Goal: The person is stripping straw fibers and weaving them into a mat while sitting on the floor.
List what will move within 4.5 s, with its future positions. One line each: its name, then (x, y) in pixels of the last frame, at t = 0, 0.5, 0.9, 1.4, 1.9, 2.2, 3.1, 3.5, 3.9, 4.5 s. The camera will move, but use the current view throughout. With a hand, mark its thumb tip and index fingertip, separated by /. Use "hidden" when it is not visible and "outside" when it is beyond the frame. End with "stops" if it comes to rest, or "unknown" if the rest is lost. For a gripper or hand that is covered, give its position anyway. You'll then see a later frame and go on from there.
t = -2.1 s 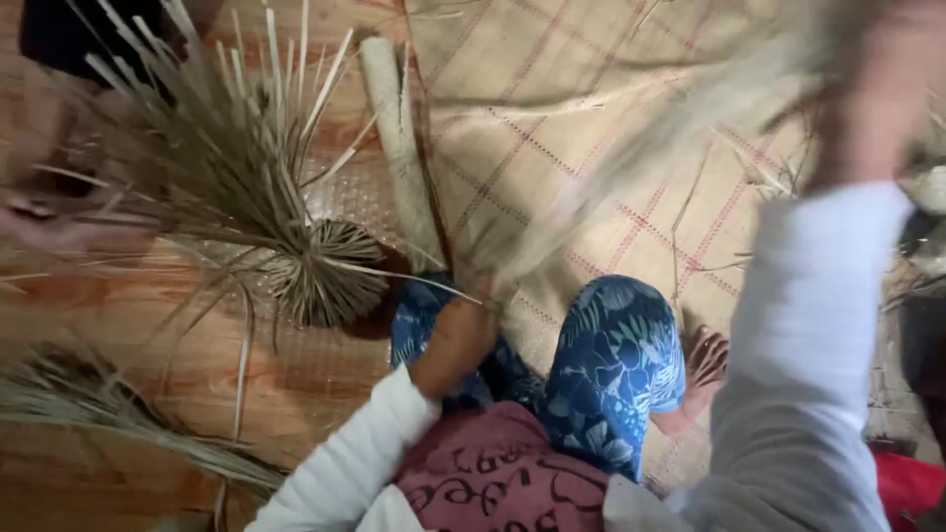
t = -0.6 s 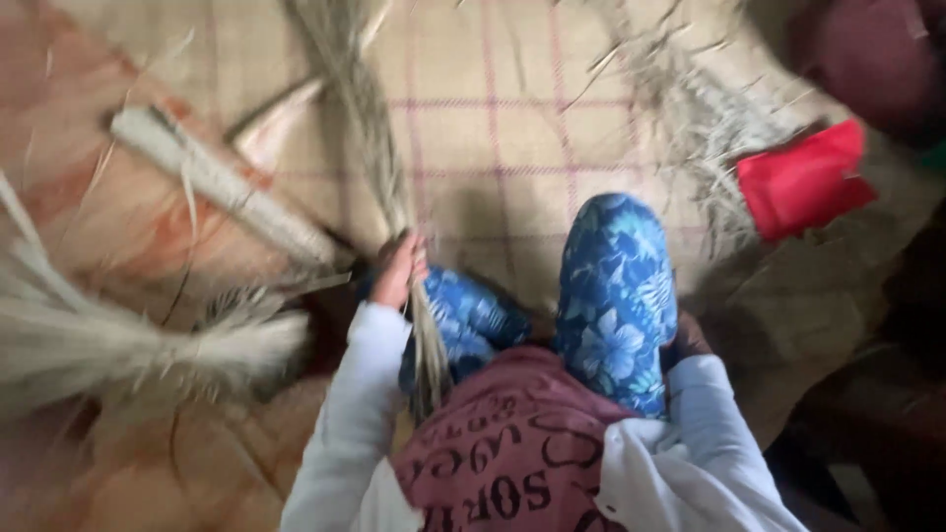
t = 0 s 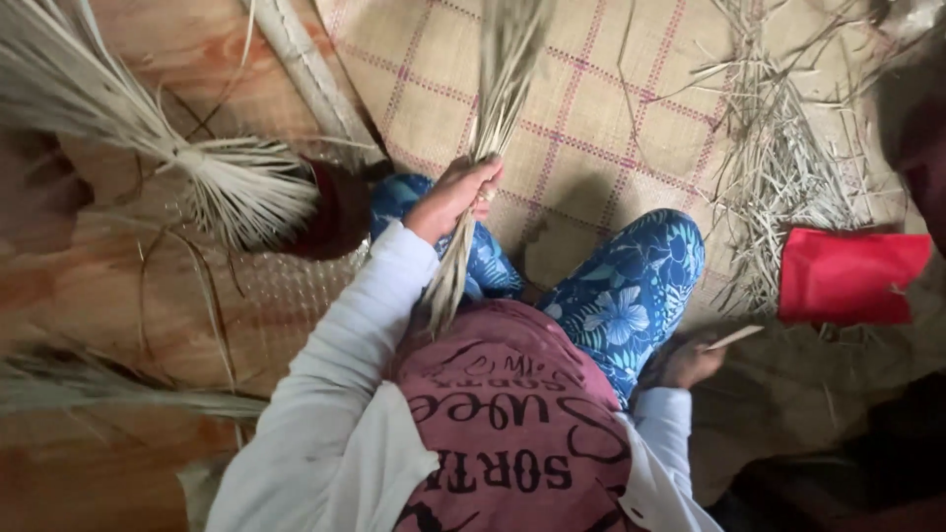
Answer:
slim tied bundle of straw: (492, 126) (425, 125) (439, 94) (386, 75) (383, 134) stops
flat bamboo scraper stick: (730, 338) (620, 134) (522, 109) (494, 201) (469, 213) (513, 183) (568, 119) (602, 135) (488, 185) (502, 190)
single straw strand: hidden hidden hidden (473, 193) (452, 199) (451, 175) (490, 215) (489, 198) (488, 180) (482, 200)
left hand: (502, 154)/(495, 181) (428, 156)/(419, 150) (427, 144)/(423, 154) (386, 136)/(345, 90) (458, 193)/(459, 190) (445, 193)/(449, 196) (447, 266)/(458, 276) (188, 234)/(200, 225) (481, 192)/(492, 195) (460, 211)/(470, 220)
right hand: (711, 339)/(694, 339) (603, 164)/(593, 158) (510, 95)/(504, 93) (476, 198)/(476, 216) (447, 221)/(452, 241) (498, 193)/(483, 198) (555, 110)/(556, 134) (587, 133)/(583, 151) (500, 186)/(482, 213) (507, 181)/(503, 211)

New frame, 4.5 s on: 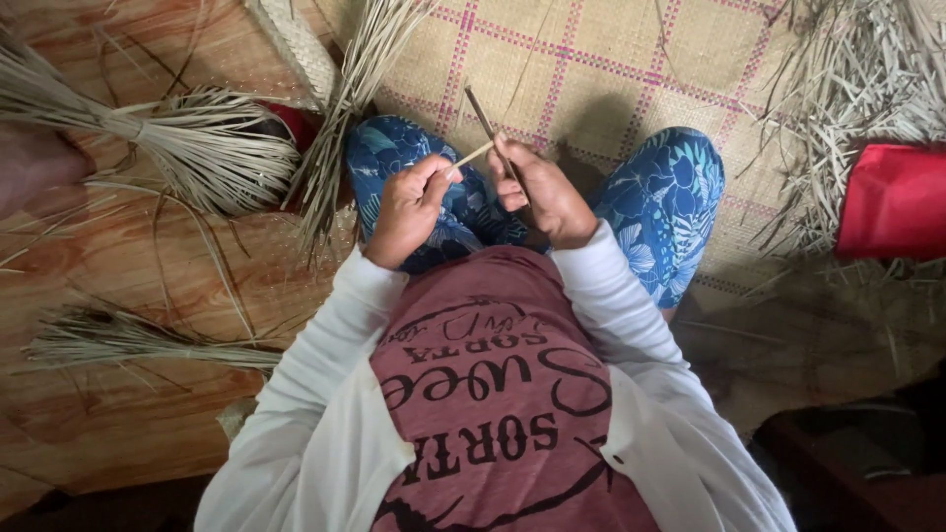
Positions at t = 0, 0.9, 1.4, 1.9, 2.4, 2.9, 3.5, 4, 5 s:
flat bamboo scraper stick: (495, 142) (479, 158) (466, 158) (501, 151) (511, 162) (629, 112) (482, 143) (600, 85) (572, 110)
single straw strand: (473, 155) (458, 174) (469, 164) (463, 179) (474, 166) (432, 134) (464, 152) (461, 118) (487, 141)
left hand: (448, 171)/(460, 179) (432, 189)/(438, 194) (461, 182)/(463, 166) (420, 208)/(423, 203) (448, 182)/(454, 183) (398, 184)/(402, 183) (446, 179)/(454, 174) (426, 186)/(434, 183) (400, 192)/(404, 191)
right hand: (500, 131)/(498, 166) (485, 156)/(479, 187) (477, 165)/(476, 185) (506, 153)/(503, 176) (501, 158)/(497, 181) (636, 110)/(595, 124) (491, 166)/(479, 134) (591, 109)/(591, 70) (581, 93)/(564, 121)

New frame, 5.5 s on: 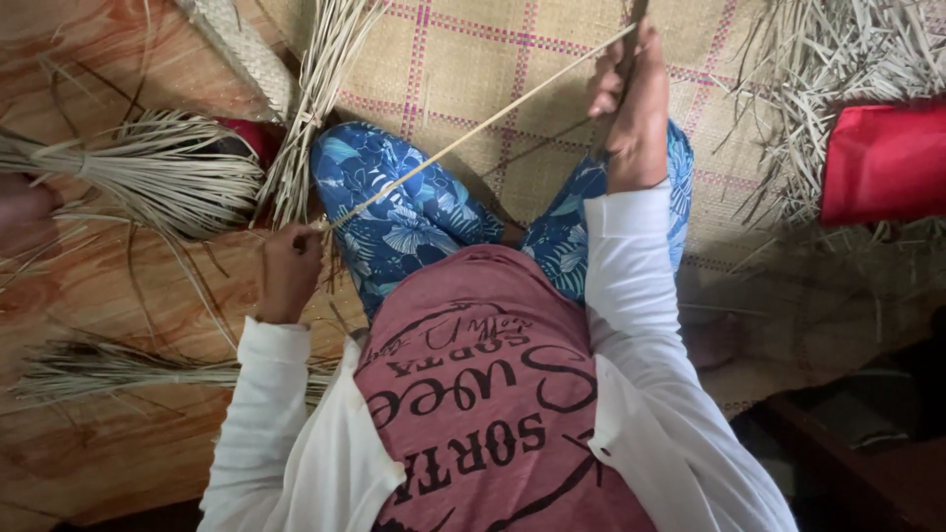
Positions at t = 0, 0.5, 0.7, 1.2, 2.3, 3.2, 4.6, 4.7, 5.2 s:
flat bamboo scraper stick: (628, 59) (465, 150) (425, 151) (432, 160) (480, 128) (459, 137) (434, 172) (423, 175) (419, 142)
single straw strand: (485, 126) (417, 129) (432, 136) (424, 163) (427, 154) (417, 165) (535, 113) (543, 109) (496, 122)
left hand: (315, 239)/(315, 235) (406, 170)/(403, 166) (417, 171)/(417, 169) (416, 176)/(420, 172) (370, 199)/(379, 200) (374, 209)/(376, 204) (381, 150)/(388, 140) (395, 152)/(401, 141) (405, 162)/(400, 148)
right hand: (656, 23)/(626, 57) (442, 144)/(448, 154) (433, 159)/(430, 170) (433, 154)/(445, 183) (479, 112)/(476, 153) (460, 125)/(462, 163) (445, 170)/(436, 180) (422, 155)/(422, 193) (427, 150)/(432, 179)

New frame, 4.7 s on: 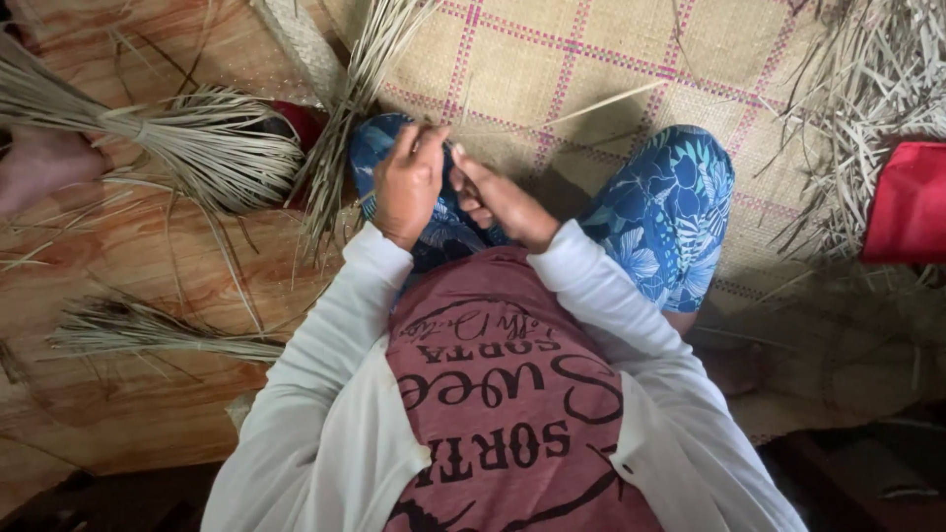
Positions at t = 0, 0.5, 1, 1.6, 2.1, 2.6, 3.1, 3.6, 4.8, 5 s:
flat bamboo scraper stick: (461, 166) (460, 132) (493, 130) (636, 91) (460, 131) (592, 77) (591, 90) (448, 140) (456, 150) (488, 149)
single straw strand: (591, 106) (542, 116) (470, 142) (388, 132) (520, 87) (494, 126) (420, 133) (478, 120) (470, 134) (446, 167)
left hand: (436, 140)/(443, 129) (446, 150)/(442, 136) (439, 153)/(443, 153) (357, 156)/(360, 156) (461, 159)/(464, 146) (400, 192)/(401, 187) (391, 176)/(397, 170) (453, 163)/(457, 160) (443, 174)/(447, 169) (412, 202)/(413, 205)
right hand: (462, 144)/(458, 184) (468, 141)/(470, 170) (498, 122)/(494, 158) (649, 65)/(626, 83) (479, 144)/(471, 154) (602, 65)/(585, 100) (605, 90)/(581, 104) (462, 152)/(464, 168) (464, 150)/(473, 184) (483, 129)/(486, 171)

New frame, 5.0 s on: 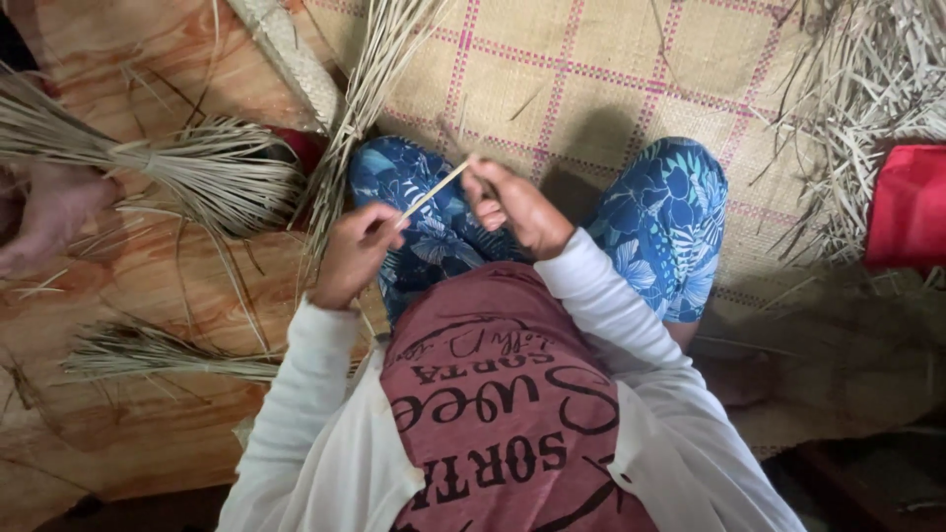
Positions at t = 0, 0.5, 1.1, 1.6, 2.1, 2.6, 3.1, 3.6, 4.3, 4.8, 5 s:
flat bamboo scraper stick: (476, 170) (450, 167) (486, 142) (634, 103) (499, 153) (608, 98) (604, 32) (463, 175) (526, 107) (610, 64) (639, 48)
single straw strand: (438, 188) (446, 181) (439, 178) (348, 187) (483, 153) (489, 173) (449, 161) (506, 121) (500, 142) (486, 162) (630, 47)
left hand: (406, 222)/(407, 225) (432, 196)/(428, 173) (392, 217)/(393, 216) (334, 243)/(334, 240) (448, 199)/(452, 189) (405, 247)/(405, 249) (398, 252)/(401, 253) (462, 194)/(463, 191) (463, 210)/(456, 212) (462, 211)/(456, 221) (470, 198)/(465, 212)
right hand: (471, 151)/(476, 190) (458, 170)/(464, 200) (486, 133)/(489, 168) (645, 85)/(613, 109) (472, 164)/(473, 176) (579, 98)/(574, 112) (590, 43)/(587, 48) (480, 204)/(483, 184) (534, 108)/(529, 119) unknown

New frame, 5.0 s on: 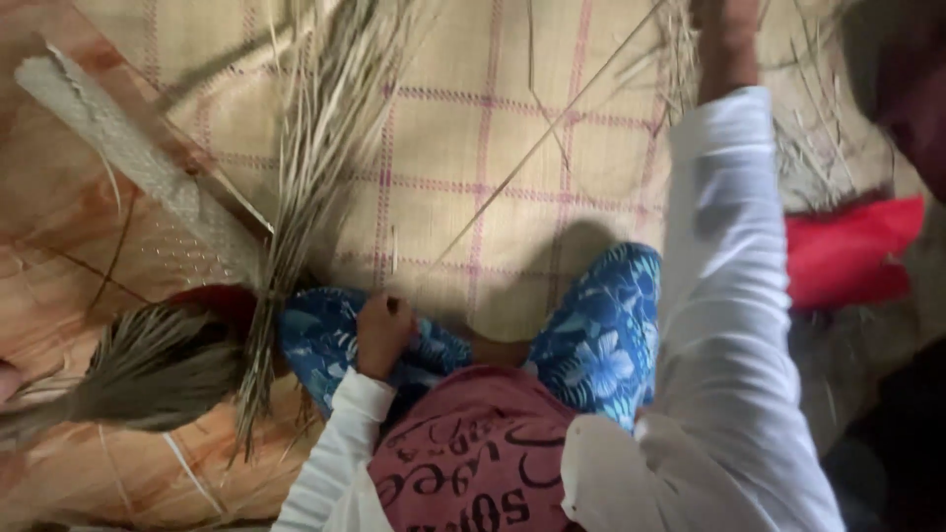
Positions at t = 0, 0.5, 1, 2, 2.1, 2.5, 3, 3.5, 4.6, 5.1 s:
flat bamboo scraper stick: (532, 151) (578, 114) (567, 155) (437, 288) (429, 289) (502, 257) (643, 207) (420, 327) (433, 313) (483, 380)
single straw strand: (525, 160) (472, 133) (476, 162) (461, 218) stops
single straw strand: hidden hidden hidden (507, 254) (496, 246) (460, 295) (384, 320) (428, 289) (391, 293) (384, 300)
left hand: (406, 305)/(403, 317) (416, 271)/(423, 276) (428, 271)/(428, 265) (434, 319)/(437, 318) (429, 324)/(433, 323) (386, 357)/(389, 359) (339, 381)/(341, 384) (409, 338)/(413, 336) (409, 312)/(402, 299) (321, 232)/(321, 230)

